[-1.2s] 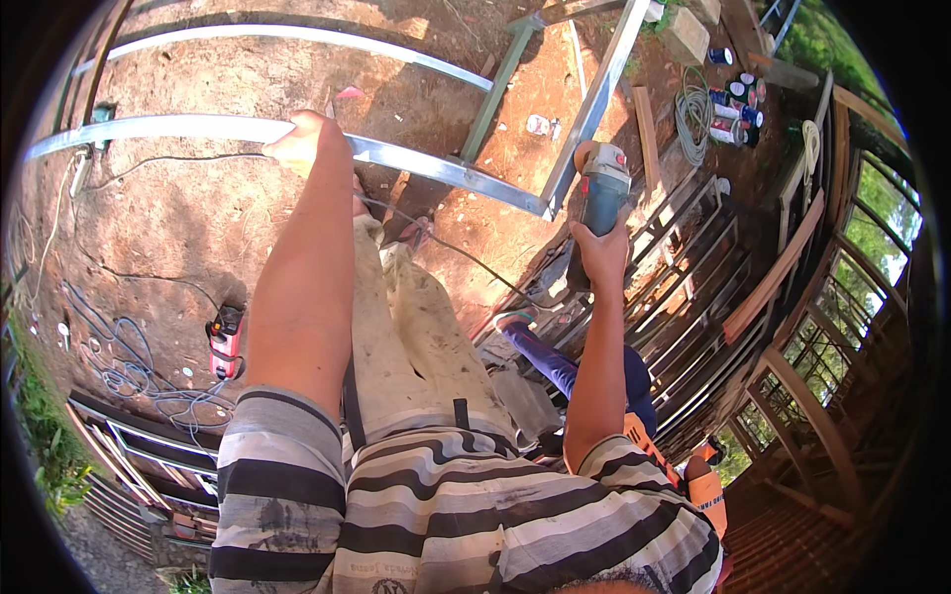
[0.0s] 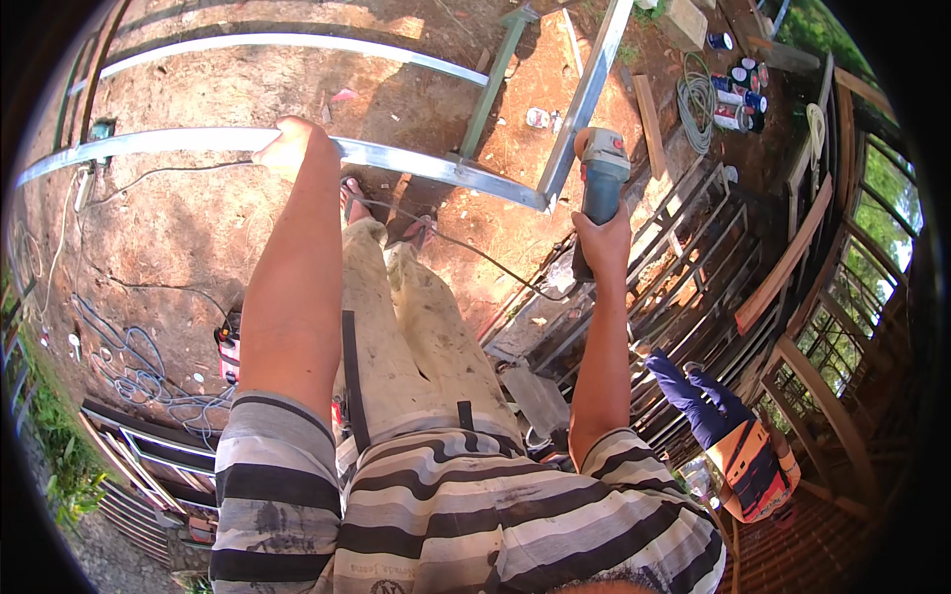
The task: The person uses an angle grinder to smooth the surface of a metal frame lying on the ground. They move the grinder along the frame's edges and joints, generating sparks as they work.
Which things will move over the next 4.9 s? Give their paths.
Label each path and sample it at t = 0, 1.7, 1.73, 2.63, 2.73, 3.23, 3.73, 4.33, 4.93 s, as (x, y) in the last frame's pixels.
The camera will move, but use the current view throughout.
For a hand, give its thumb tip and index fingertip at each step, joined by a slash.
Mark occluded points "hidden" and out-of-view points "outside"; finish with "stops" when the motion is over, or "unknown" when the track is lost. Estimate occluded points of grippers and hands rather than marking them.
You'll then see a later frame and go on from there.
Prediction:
angle grinder: (602, 181) (641, 72) (646, 73) (638, 54) (644, 60) (652, 60) (650, 61) (653, 52) (657, 50)
grinder's black power cord: (473, 249) (473, 249) (473, 249) (473, 249) (473, 249) (473, 249) (473, 249) (473, 249) (562, 206)
left hand: (279, 126)/(264, 154) (282, 139)/(265, 173) (281, 139)/(267, 171) (271, 139)/(257, 170) (272, 137)/(257, 169) (270, 137)/(261, 168) (242, 157)/(255, 162) (373, 181)/(368, 178) (404, 184)/(413, 181)
right hand: (577, 213)/(603, 204) (619, 89)/(637, 89) (620, 89)/(637, 89) (632, 88)/(650, 69) (633, 93)/(652, 69) (642, 90)/(659, 68) (644, 95)/(660, 75) (648, 86)/(662, 70) (650, 83)/(660, 70)

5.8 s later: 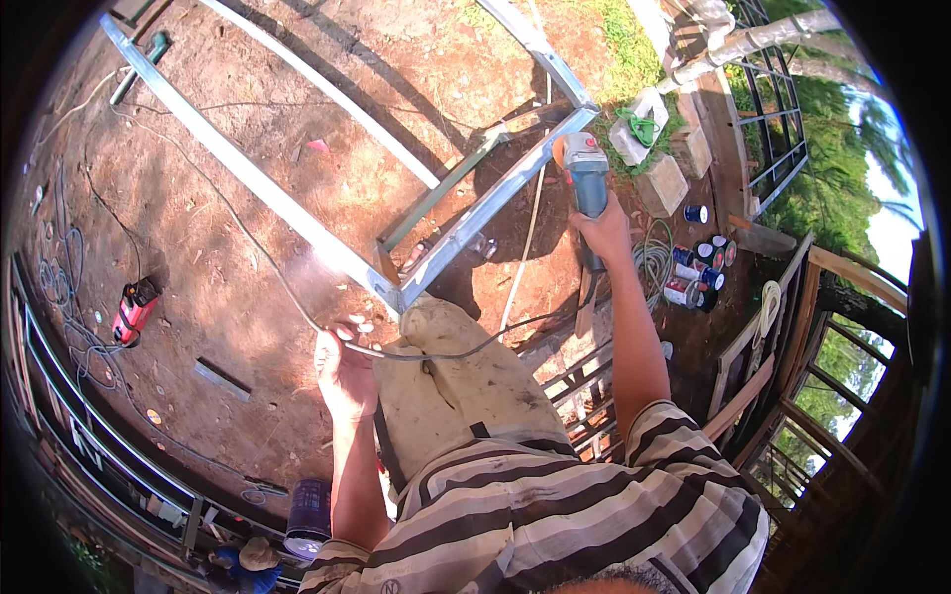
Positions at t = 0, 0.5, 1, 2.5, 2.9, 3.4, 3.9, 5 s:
angle grinder: (587, 178) (586, 157) (583, 162) (596, 100) (579, 78) stops
grinder's black power cord: (371, 352) (426, 461) (503, 439) (640, 224) (607, 240) (593, 244) (565, 270) (538, 203)
left hand: (324, 337)/(343, 338) (376, 398)/(393, 390) (387, 399)/(408, 391) (497, 264)/(513, 267) (498, 269)/(516, 273) (499, 268)/(515, 274) (482, 279)/(499, 291) (443, 204)/(449, 214)
right hand: (576, 218)/(598, 202) (578, 198)/(598, 174) (579, 200)/(596, 172) (598, 134)/(611, 116) (580, 110)/(592, 90) (585, 112)/(596, 91) stops

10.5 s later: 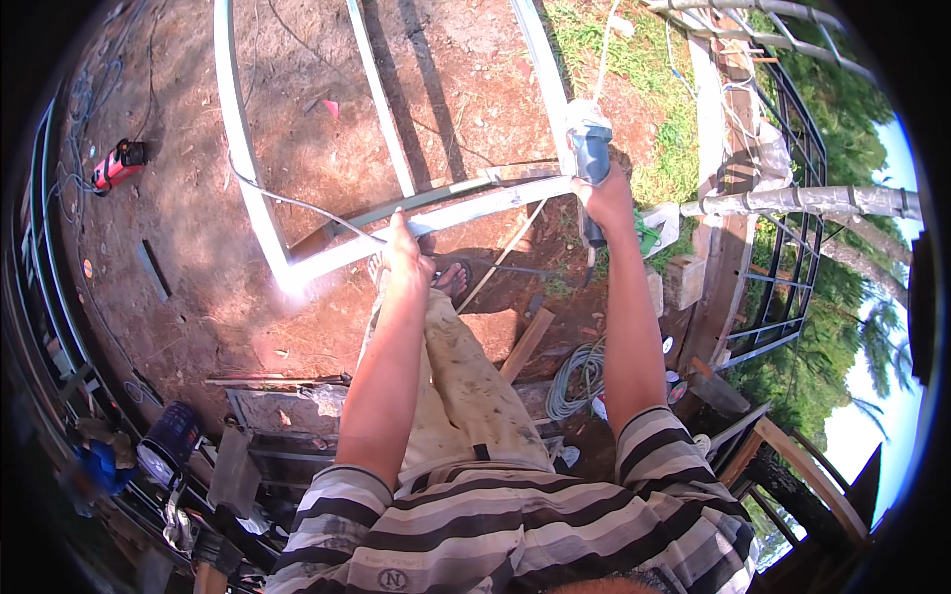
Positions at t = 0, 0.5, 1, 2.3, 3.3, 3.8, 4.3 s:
angle grinder: (590, 150) (590, 149) (587, 141) (590, 216) (591, 221) (589, 218) (585, 213)
grinder's black power cord: (377, 239) (377, 239) (375, 241) (407, 283) stops
left hand: (394, 206)/(405, 219) (393, 205)/(405, 217) (391, 207)/(405, 219) (572, 278)/(535, 249) (594, 261)/(583, 259) stops
right hand: (573, 179)/(597, 171) (573, 178)/(597, 171) (574, 172)/(596, 165) (569, 245)/(593, 240) (575, 242)/(585, 243) (569, 244)/(588, 242) (564, 246)/(587, 244)

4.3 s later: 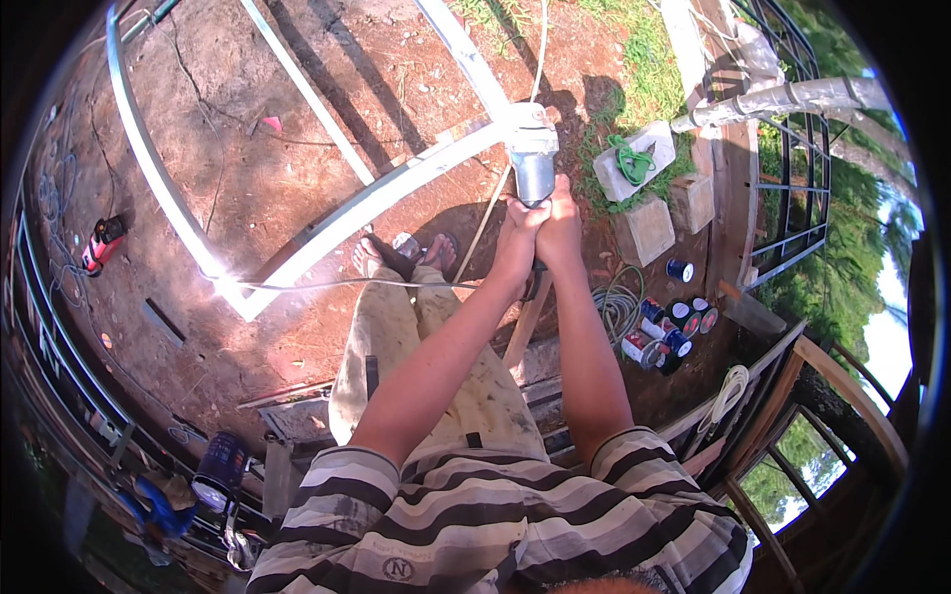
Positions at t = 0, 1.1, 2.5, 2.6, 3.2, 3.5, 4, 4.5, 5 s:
angle grinder: (532, 159) (541, 171) (546, 172) (550, 174) (531, 162) (537, 164) (530, 160) (541, 162) (532, 149)

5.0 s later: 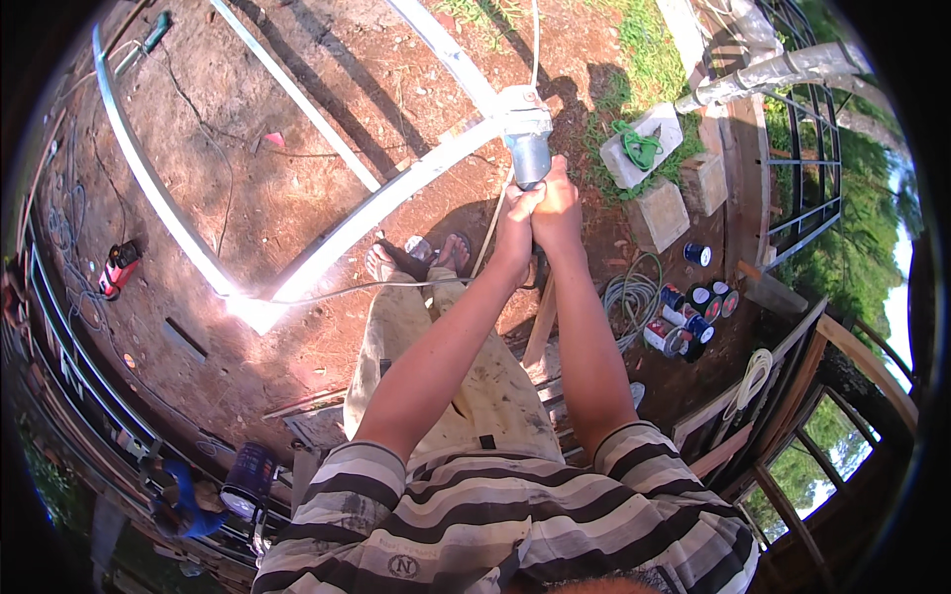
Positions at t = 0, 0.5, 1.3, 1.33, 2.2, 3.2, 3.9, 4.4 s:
right hand: (510, 185)/(544, 173) (510, 175)/(542, 164) (497, 170)/(527, 162) (500, 176)/(531, 167) (509, 196)/(536, 187) (520, 195)/(550, 181) (521, 196)/(550, 180) (511, 194)/(545, 182)

